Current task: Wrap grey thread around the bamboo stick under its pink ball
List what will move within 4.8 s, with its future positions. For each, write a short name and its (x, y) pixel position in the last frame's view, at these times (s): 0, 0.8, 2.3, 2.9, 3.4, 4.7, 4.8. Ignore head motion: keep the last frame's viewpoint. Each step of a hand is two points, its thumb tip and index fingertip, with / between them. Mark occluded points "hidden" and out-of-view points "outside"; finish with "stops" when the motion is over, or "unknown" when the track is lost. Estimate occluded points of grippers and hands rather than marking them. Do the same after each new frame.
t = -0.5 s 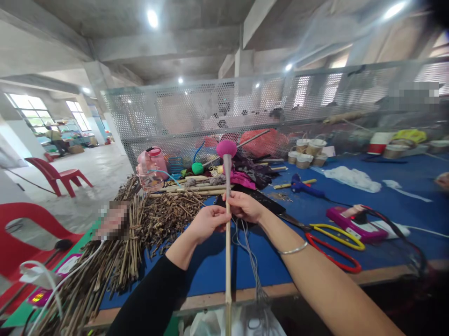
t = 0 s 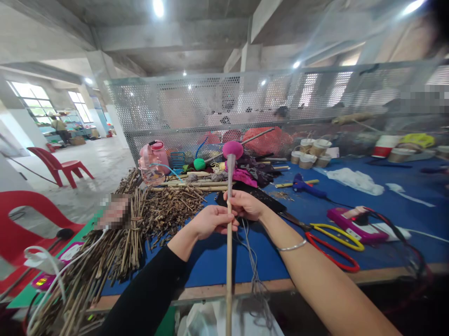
left hand: (236, 217)/(236, 218) (237, 220)/(228, 223) (235, 216)/(229, 214) (233, 212)/(230, 214) (232, 210)/(231, 212) (237, 215)/(229, 218) (236, 214)/(231, 217)

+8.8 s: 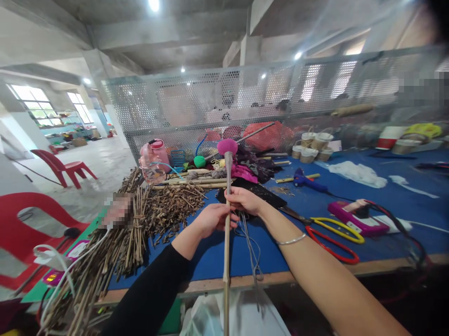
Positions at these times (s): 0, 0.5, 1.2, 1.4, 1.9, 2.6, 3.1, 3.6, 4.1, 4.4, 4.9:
bamboo stick with pink ball: (227, 231) (229, 233) (219, 231) (220, 232) (214, 232) (217, 227) stops
grey thread: (250, 243) (249, 245) (249, 245) (247, 244) (248, 242) (250, 237) (250, 233) (244, 234) stops
left hand: (233, 206)/(234, 209) (232, 207)/(231, 209) (232, 207)/(225, 211) (230, 202)/(232, 209) (229, 200)/(228, 205) (228, 198)/(228, 205) (228, 197)/(226, 204) (228, 199)/(225, 205) (227, 200)/(229, 207) (229, 201)/(225, 206) (229, 200)/(226, 204)

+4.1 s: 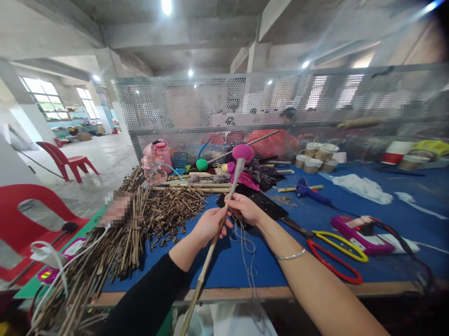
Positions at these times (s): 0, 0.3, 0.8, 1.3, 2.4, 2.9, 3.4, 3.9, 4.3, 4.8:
bamboo stick with pink ball: (217, 233) (215, 234) (216, 234) (214, 232) (223, 233) (219, 234) (217, 237) (210, 229) (208, 225) (206, 220)
grey thread: (246, 247) (245, 248) (244, 249) (244, 246) (245, 246) (246, 249) (245, 241) (237, 236) stops
left hand: (229, 207)/(230, 215) (230, 208)/(226, 213) (230, 208)/(227, 211) (230, 207)/(227, 213) (230, 206)/(233, 213) (227, 203)/(233, 211) (221, 208)/(222, 210) (211, 213)/(214, 207) (218, 211)/(219, 210) (250, 213)/(251, 212)
right hand: (226, 201)/(227, 202) (226, 199)/(226, 200) (228, 201)/(226, 200) (228, 199)/(226, 200) (230, 198)/(228, 200) (229, 198)/(226, 200) (214, 196)/(220, 201) (216, 198)/(218, 187) (342, 215)/(341, 215) (239, 180)/(237, 180)

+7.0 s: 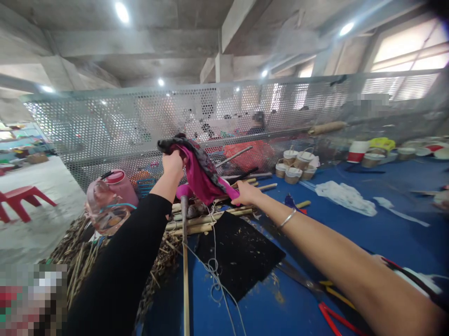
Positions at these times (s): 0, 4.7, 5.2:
maroon cloth strip: hidden (192, 188) (203, 161)
right hand: (233, 203)/(236, 188) (195, 179)/(193, 183) (218, 129)/(217, 134)

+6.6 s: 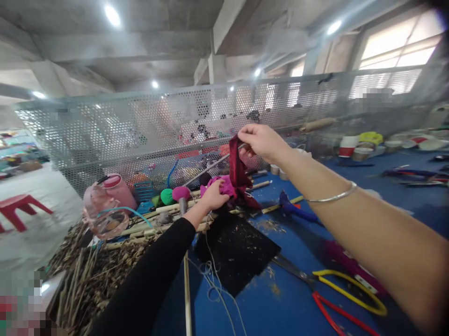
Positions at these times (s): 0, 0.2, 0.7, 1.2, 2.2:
maroon cloth strip: (239, 175) (230, 184) (192, 256) (175, 304) (258, 303)
left hand: (229, 197)/(229, 184) (234, 193)/(233, 187) (164, 238)/(164, 233) (112, 323)/(108, 301) (203, 331)/(204, 321)
right hand: (233, 134)/(238, 139) (218, 141)/(223, 147) (217, 274)/(210, 262) (234, 290)/(242, 290) (351, 328)/(339, 312)

